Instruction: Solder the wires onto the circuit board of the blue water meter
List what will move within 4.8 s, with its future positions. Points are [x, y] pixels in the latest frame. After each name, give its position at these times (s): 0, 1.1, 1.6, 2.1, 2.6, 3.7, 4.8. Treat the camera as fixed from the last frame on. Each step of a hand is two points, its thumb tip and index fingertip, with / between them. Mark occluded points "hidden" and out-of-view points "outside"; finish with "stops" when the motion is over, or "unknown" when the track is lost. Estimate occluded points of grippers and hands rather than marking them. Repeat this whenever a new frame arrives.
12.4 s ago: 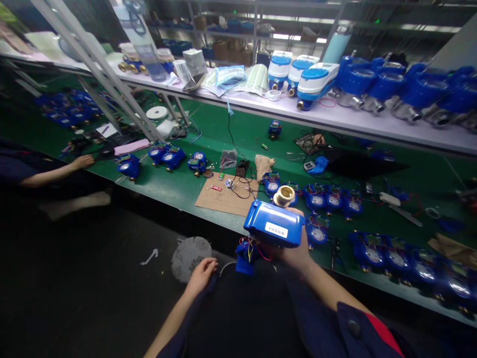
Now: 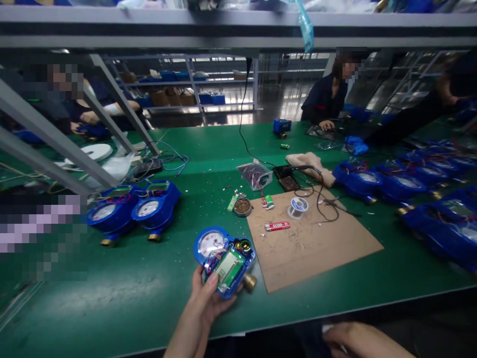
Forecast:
blue water meter with exposed circuit board: [224, 261] [223, 255] [230, 262] [239, 255] [238, 254] [236, 263] [236, 263]
short red wire: hidden hidden hidden hidden hidden [262, 195] [220, 232]
left hand: [217, 271]/[208, 260] [199, 275]/[193, 252] [235, 302]/[205, 273] [243, 304]/[218, 263] [238, 297]/[218, 264] [214, 244]/[213, 238] [216, 242]/[216, 237]
right hand: [327, 352]/[322, 353] [236, 225]/[226, 223] [254, 183]/[257, 180] [255, 188]/[259, 185] [254, 186]/[258, 182] [264, 201]/[263, 198] [222, 220]/[228, 216]

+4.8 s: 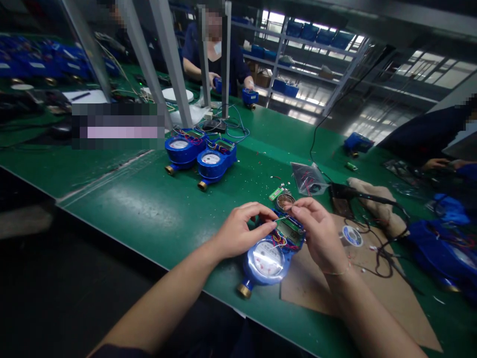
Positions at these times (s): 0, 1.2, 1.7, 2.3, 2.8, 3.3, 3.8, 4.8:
round metal flux tin: [285, 201] [285, 201] [285, 201] [285, 201] [285, 201] [285, 201] [288, 202] [290, 215]
left hand: [275, 225]/[276, 219] [272, 222]/[272, 223] [279, 233]/[272, 219] [278, 223]/[278, 222] [277, 226]/[276, 225] [279, 224]/[278, 225] [273, 217]/[271, 222] [271, 219]/[269, 221]
right hand: [293, 208]/[293, 206] [282, 217]/[285, 215] [279, 226]/[279, 222] [287, 222]/[283, 217] [294, 220]/[292, 219] [299, 211]/[298, 210] [282, 212]/[291, 196] [293, 234]/[287, 207]

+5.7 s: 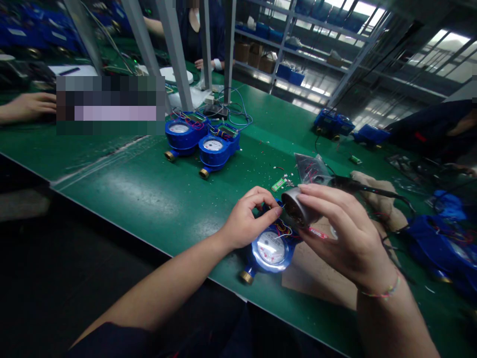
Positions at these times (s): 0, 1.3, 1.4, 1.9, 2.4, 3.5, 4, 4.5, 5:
blue water meter with exposed circuit board: [273, 244] [273, 244] [273, 244] [273, 238] [267, 234] [260, 232] stops
round metal flux tin: [299, 206] [293, 196] stops
left hand: [281, 209]/[278, 212] [283, 215]/[281, 217] [283, 218]/[281, 220] [275, 197]/[290, 202] [242, 225]/[251, 208] [291, 228]/[284, 228] [270, 224]/[273, 225] [263, 227]/[258, 227] [264, 226]/[259, 227]
right hand: [303, 224]/[299, 199] [301, 203]/[309, 179] [319, 195]/[329, 173] [273, 297]/[294, 272] [306, 251]/[289, 234] [298, 198]/[281, 198] [300, 199]/[285, 198] [297, 245]/[295, 237] [291, 244]/[288, 244]

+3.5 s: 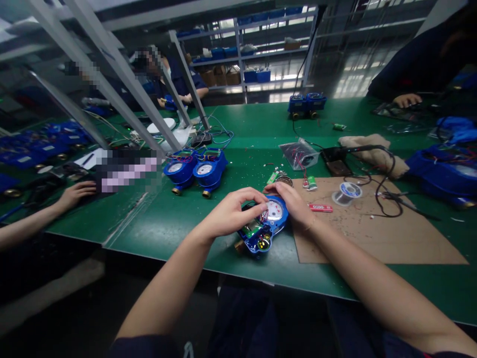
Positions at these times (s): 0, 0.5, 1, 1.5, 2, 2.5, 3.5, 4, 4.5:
black soldering iron: [349, 150] [349, 150] [349, 150] [349, 150] [349, 150] [349, 150] [364, 148] [457, 166] [454, 260]
left hand: [268, 208]/[266, 211] [254, 211]/[256, 211] [249, 215]/[247, 217] [250, 215]/[248, 217] [254, 218]/[251, 217] [258, 214]/[255, 214] [249, 217]/[248, 217] [249, 217]/[248, 218] [253, 217]/[250, 219]
right hand: [276, 184]/[266, 189] [277, 184]/[269, 188] [279, 219]/[276, 213] [273, 220]/[273, 221] [274, 218]/[273, 215] [277, 217]/[274, 211] [345, 147]/[349, 146] [422, 158]/[434, 155] [429, 234]/[431, 235]

